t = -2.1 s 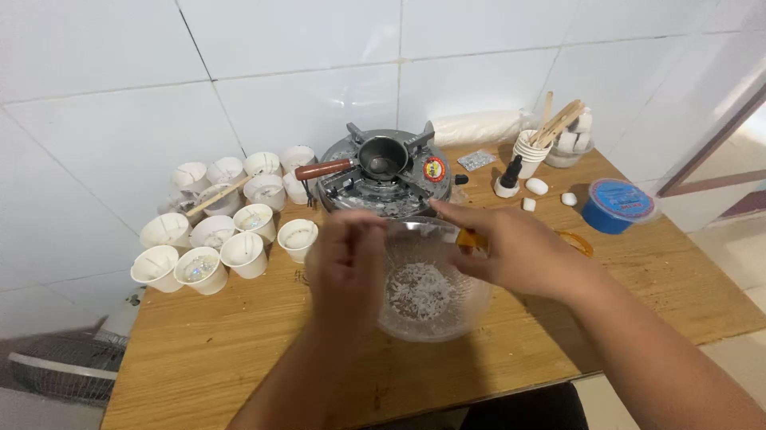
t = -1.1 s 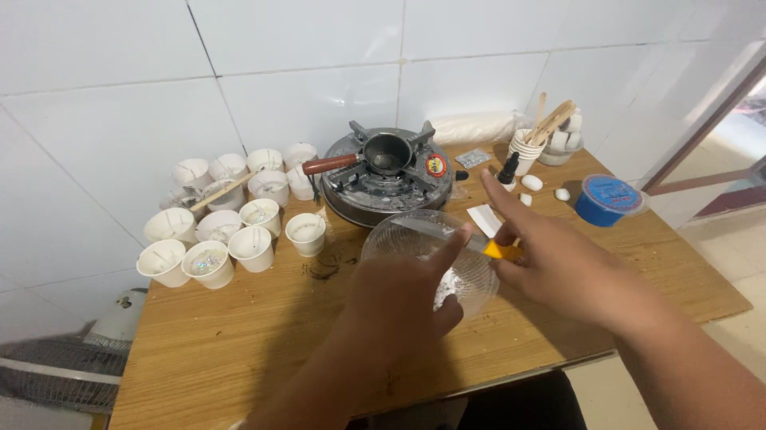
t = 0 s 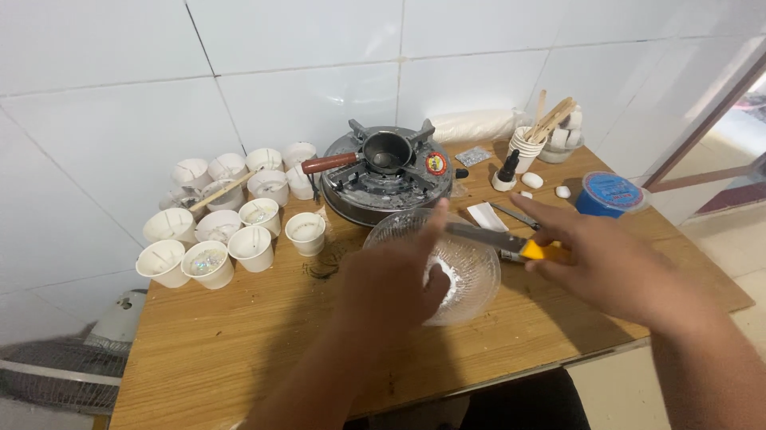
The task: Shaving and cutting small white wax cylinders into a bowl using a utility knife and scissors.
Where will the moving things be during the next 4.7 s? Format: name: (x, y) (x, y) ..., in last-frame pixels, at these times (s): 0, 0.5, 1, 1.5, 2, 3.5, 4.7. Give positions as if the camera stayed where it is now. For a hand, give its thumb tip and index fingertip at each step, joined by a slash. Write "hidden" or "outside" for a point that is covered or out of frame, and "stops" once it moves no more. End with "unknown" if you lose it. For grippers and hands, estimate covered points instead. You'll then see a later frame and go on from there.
knife with yellow-orange handle: (503, 242) (484, 245) (507, 244) (529, 231) (475, 244) (475, 254) (476, 241)
left hand: (431, 270)/(444, 200) (442, 285)/(471, 233) (431, 280)/(456, 222) (420, 253)/(425, 192) (385, 244)/(431, 191) (366, 214)/(437, 190) (490, 311)/(500, 246)
right hand: (531, 265)/(511, 193) (516, 267)/(493, 189) (538, 269)/(525, 174) (540, 249)/(526, 235) (496, 267)/(483, 256) (494, 280)/(480, 258) (496, 265)/(512, 189)

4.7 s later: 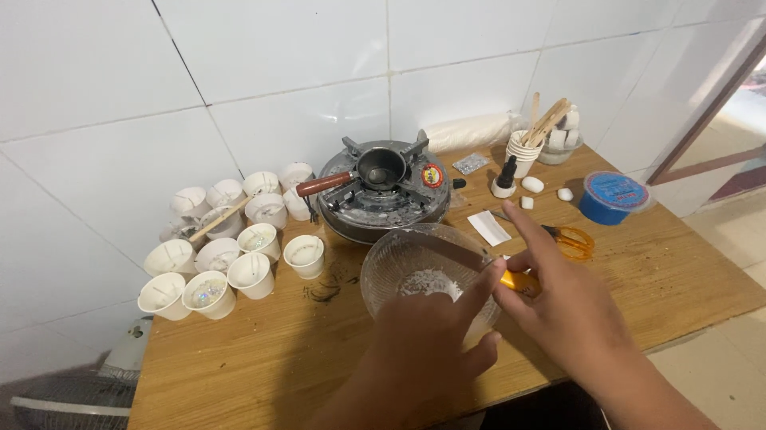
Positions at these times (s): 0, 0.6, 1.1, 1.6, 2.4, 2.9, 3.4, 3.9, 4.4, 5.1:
knife with yellow-orange handle: (474, 260) (494, 272) (514, 269) (530, 268) (520, 257) (490, 273) (529, 261) (543, 267) (574, 262) (521, 219)
left hand: (492, 334)/(498, 266) (483, 332)/(488, 258) (475, 324)/(475, 247) (472, 310)/(468, 240) (374, 242)/(421, 223) (362, 239)/(432, 225) (412, 259)/(415, 233) (398, 271)/(373, 262) (375, 274)/(375, 277) (385, 250)/(410, 221)
right hand: (495, 285)/(507, 206) (513, 295)/(527, 222) (539, 296)/(557, 223) (550, 300)/(570, 243) (540, 287)/(539, 279) (511, 296)/(513, 293) (547, 289)/(543, 269) (562, 264)/(569, 281) (595, 255)/(610, 272) (544, 235)/(539, 218)

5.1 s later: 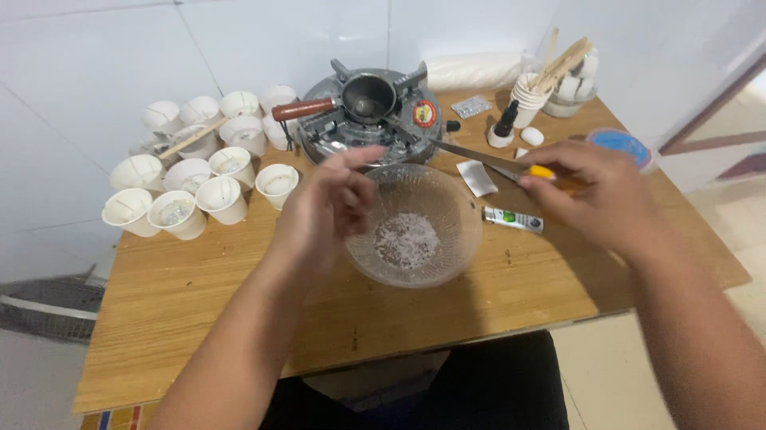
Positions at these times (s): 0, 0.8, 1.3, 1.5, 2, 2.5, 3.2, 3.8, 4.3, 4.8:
knife with yellow-orange handle: (503, 164) (418, 147) (398, 188) (397, 189) (393, 195) (389, 188) (391, 186) (393, 194) stops
small white wax cylinder: hidden (369, 169) (379, 164) (385, 172) (395, 180) (399, 183) stops
left hand: (346, 179)/(381, 153) (359, 155)/(366, 162) (367, 159)/(384, 144) (373, 167)/(385, 158) (384, 175)/(396, 169) (389, 183)/(397, 179) (388, 181)/(396, 181) stops
right hand: (524, 182)/(522, 164) (445, 165)/(425, 133) (427, 200)/(417, 153) (429, 198)/(415, 152) (424, 200)/(403, 157) (428, 194)/(404, 159) (426, 194)/(403, 158) (423, 199)/(403, 154) stops

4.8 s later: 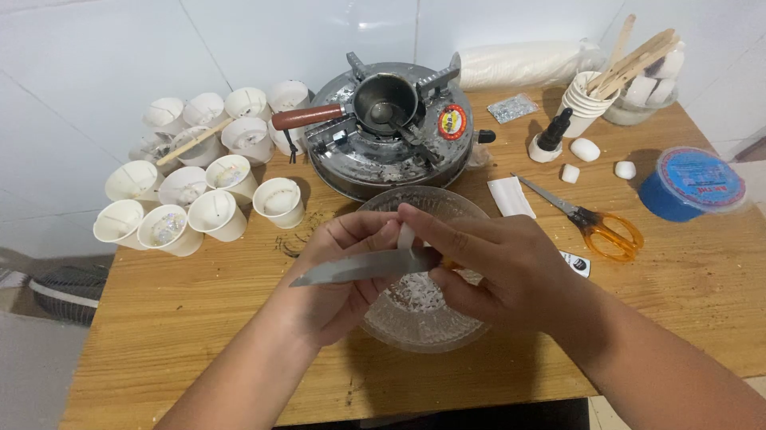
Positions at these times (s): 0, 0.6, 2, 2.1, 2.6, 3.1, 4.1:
knife with yellow-orange handle: (393, 263) (394, 250) (396, 260) (397, 254) (396, 262) (392, 239) (392, 249)
left hand: (389, 226)/(401, 223) (395, 229)/(402, 226) (394, 231)/(410, 228) (395, 233)/(407, 230) (394, 227)/(408, 224) (399, 248)/(414, 222) (393, 221)/(411, 207)
right hand: (435, 266)/(407, 212) (439, 258)/(411, 215) (440, 264)/(411, 218) (441, 258)/(408, 219) (438, 266)/(410, 215) (444, 249)/(411, 213) (437, 258)/(412, 208)

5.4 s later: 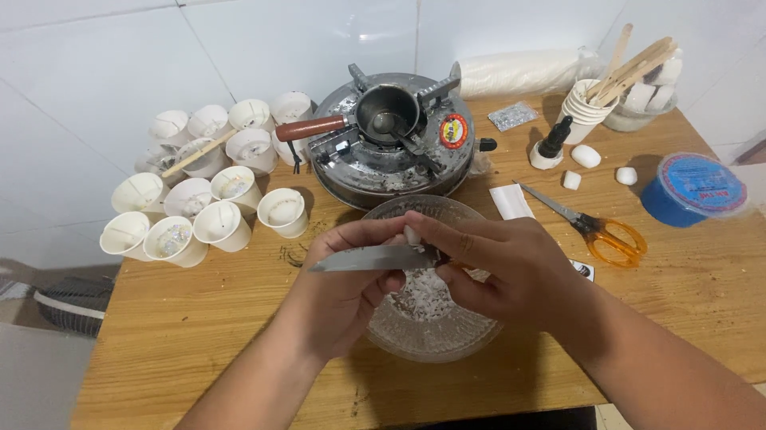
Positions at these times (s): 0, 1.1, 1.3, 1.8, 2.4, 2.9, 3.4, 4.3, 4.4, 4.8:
knife with yellow-orange handle: (401, 257) (399, 248) (403, 259) (396, 248) (402, 263) (397, 262) (399, 260) (399, 269) stops
left hand: (404, 240)/(414, 223) (404, 247)/(410, 228) (401, 249)/(411, 229) (402, 255)/(415, 234) (400, 249)/(413, 229) (401, 251)/(416, 231) (403, 259)/(412, 234) (401, 253)/(414, 233) stops

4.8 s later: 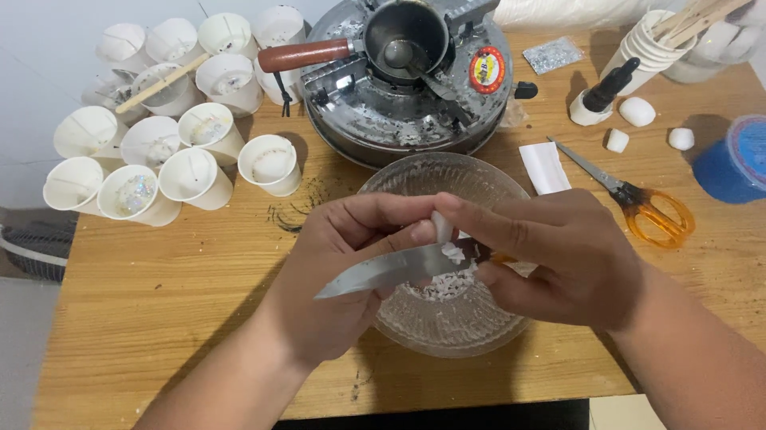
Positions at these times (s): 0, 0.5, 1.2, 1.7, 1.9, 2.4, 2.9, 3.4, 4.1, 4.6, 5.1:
knife with yellow-orange handle: (419, 262) (421, 259) (422, 253) (423, 248) (426, 243) (421, 259) stops
left hand: (429, 230)/(446, 203) (427, 234)/(445, 211) (432, 251)/(444, 216) (431, 252)/(446, 219) (432, 251)/(444, 224) (428, 234)/(444, 210) (438, 256)/(444, 218) (441, 260)/(451, 218) (428, 236)/(444, 211) (433, 239)/(450, 215) (436, 253)/(445, 216)
right hand: (480, 259)/(451, 208) (479, 259)/(453, 208) (484, 257)/(451, 211) (485, 250)/(449, 214) (488, 245)/(451, 212) (480, 259)/(451, 206) stops

